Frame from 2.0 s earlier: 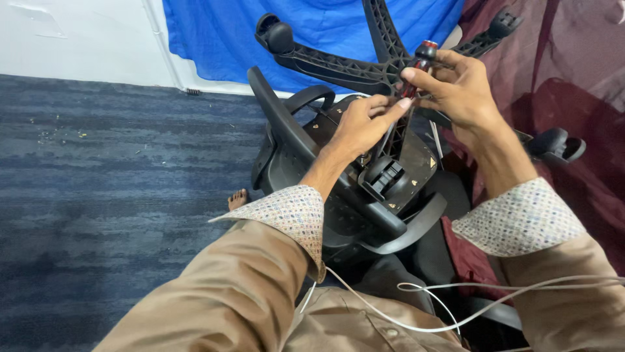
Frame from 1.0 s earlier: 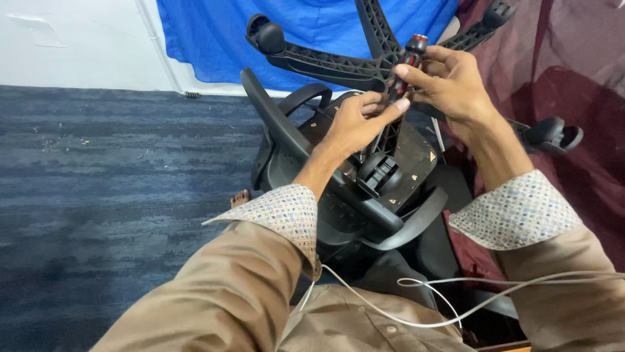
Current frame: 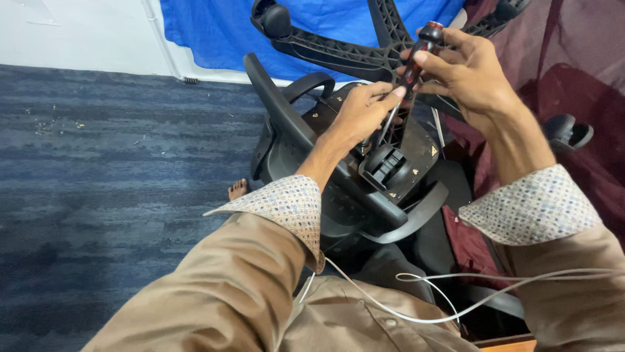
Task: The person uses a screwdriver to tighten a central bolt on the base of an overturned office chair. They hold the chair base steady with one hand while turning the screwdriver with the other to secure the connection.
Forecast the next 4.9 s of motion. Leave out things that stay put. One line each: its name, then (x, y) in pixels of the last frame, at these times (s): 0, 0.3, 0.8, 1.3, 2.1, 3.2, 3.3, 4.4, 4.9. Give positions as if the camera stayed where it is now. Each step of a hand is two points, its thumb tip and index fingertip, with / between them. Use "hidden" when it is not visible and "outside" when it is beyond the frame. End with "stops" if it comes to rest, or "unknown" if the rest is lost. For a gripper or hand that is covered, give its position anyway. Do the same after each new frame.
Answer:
right hand: (421, 55)/(423, 36) (401, 52)/(419, 29) (405, 50)/(425, 35) (409, 45)/(429, 28) (420, 59)/(426, 37) (409, 57)/(420, 48) (406, 53)/(420, 44) (409, 55)/(412, 41) (419, 52)/(418, 39)

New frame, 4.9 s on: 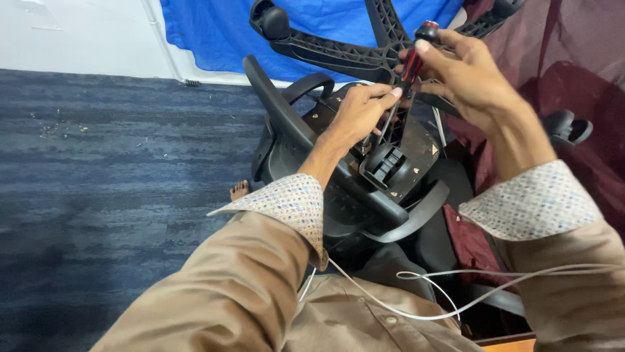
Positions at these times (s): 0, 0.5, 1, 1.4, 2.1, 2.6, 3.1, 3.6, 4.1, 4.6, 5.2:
right hand: (418, 52)/(416, 40) (412, 52)/(414, 46) (404, 47)/(414, 32) (403, 49)/(424, 32) (422, 50)/(419, 37) (418, 53)/(415, 38) (424, 49)/(420, 34) (423, 46)/(420, 29) (427, 50)/(422, 39) (425, 51)/(419, 39) (416, 56)/(420, 39)

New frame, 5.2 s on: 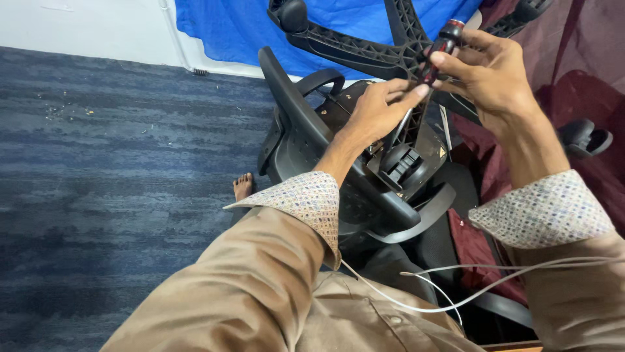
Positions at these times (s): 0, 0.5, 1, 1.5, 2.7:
right hand: (436, 57)/(440, 40) (433, 58)/(440, 38) (432, 57)/(437, 42) (426, 64)/(434, 47) (440, 56)/(438, 45)

